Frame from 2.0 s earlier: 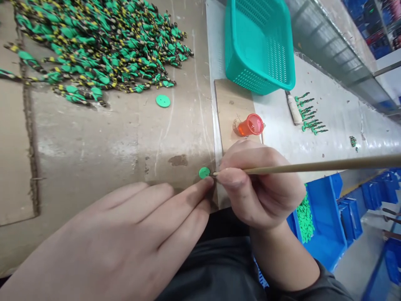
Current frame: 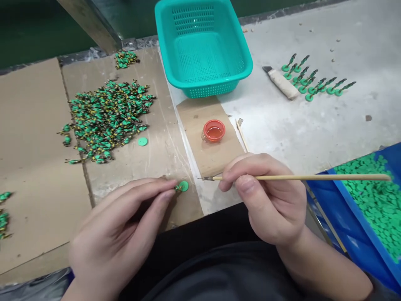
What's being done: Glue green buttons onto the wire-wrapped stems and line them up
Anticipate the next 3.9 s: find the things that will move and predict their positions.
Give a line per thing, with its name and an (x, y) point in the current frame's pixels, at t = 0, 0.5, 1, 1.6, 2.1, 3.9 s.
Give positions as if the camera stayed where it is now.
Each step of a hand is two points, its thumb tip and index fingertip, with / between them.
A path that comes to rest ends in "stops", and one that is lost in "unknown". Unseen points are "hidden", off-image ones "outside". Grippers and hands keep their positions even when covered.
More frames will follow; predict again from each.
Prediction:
wooden glue applicator with needle tip: (291, 177) (288, 179) (285, 179) (285, 179) (243, 194) hidden
left hand: (168, 193)/(175, 188) (162, 190)/(161, 193) (172, 190)/(169, 196) (176, 189)/(174, 196) (178, 188)/(177, 195) unknown
right hand: (230, 185)/(224, 185) (231, 184)/(226, 189) (231, 188)/(228, 192) (241, 178)/(228, 186) (238, 189)/(208, 162) unknown

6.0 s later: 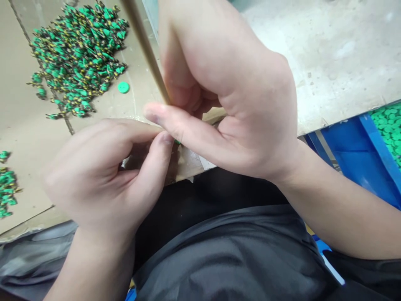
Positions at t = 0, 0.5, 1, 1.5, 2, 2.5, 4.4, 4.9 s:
wooden glue applicator with needle tip: hidden hidden hidden hidden (302, 49) (302, 65) (257, 110) (269, 107)
left hand: (170, 139)/(167, 148) (167, 137)/(163, 151) (163, 138)/(158, 158) (161, 133)/(165, 146) unknown

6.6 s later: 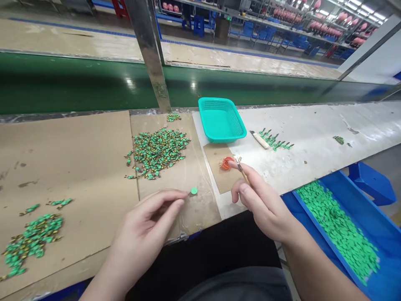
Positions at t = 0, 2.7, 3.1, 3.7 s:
wooden glue applicator with needle tip: (243, 174) (246, 143) (247, 168) (231, 175)
round green button base: (194, 191) (205, 199) stops
right hand: (240, 185)/(228, 166) (231, 152)/(236, 162) (226, 171)/(227, 177) (201, 196)/(209, 202)

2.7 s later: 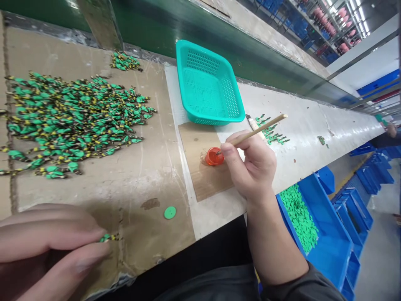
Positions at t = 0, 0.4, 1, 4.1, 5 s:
wooden glue applicator with needle tip: (251, 134) (270, 197) (226, 198) (265, 137) (226, 199)
right hand: (223, 144)/(228, 161) (216, 188)/(216, 201) (158, 228)/(175, 237) (235, 150)/(232, 160) (164, 228)/(173, 234)

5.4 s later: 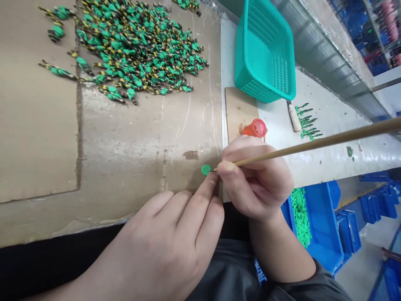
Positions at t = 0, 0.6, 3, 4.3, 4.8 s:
wooden glue applicator with needle tip: (301, 147) (309, 148) (280, 166) (274, 158) (269, 157)
round green button base: (206, 170) (206, 170) (206, 170) (206, 170) (220, 175)
left hand: (204, 219)/(215, 201) (206, 216)/(214, 202) (209, 175)/(207, 173) (203, 174)/(206, 161) (210, 178)/(219, 174)
right hand: (215, 169)/(223, 177) (231, 165)/(231, 172) (261, 176)/(270, 181) (265, 173)/(261, 179) (262, 174)/(258, 180)

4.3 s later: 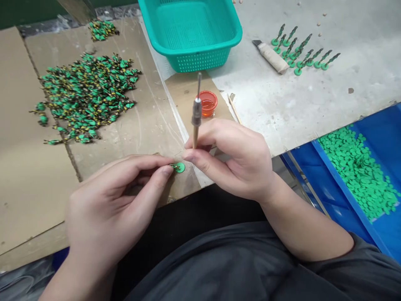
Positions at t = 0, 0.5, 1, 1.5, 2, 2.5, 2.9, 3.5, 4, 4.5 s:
wooden glue applicator with needle tip: (195, 134) (189, 135) (169, 124) (163, 128) (154, 146) (182, 135) (181, 136) (181, 137) (192, 126) (184, 139)
left hand: (167, 172)/(166, 160) (171, 173)/(176, 168) (169, 174)/(168, 164) (168, 175)/(166, 166) (166, 178)/(163, 169) (170, 173)/(171, 166) (167, 173)/(170, 164) (168, 175)/(173, 165) (170, 175)/(176, 173) (169, 176)/(175, 171)
right hand: (185, 155)/(189, 162) (185, 157)/(188, 163) (169, 147)/(171, 152) (169, 151)/(170, 156) (168, 162)/(168, 164) (178, 155)/(189, 161) (179, 157)/(188, 162) (177, 160)/(187, 164) (178, 151)/(194, 161) (177, 160)/(187, 164)

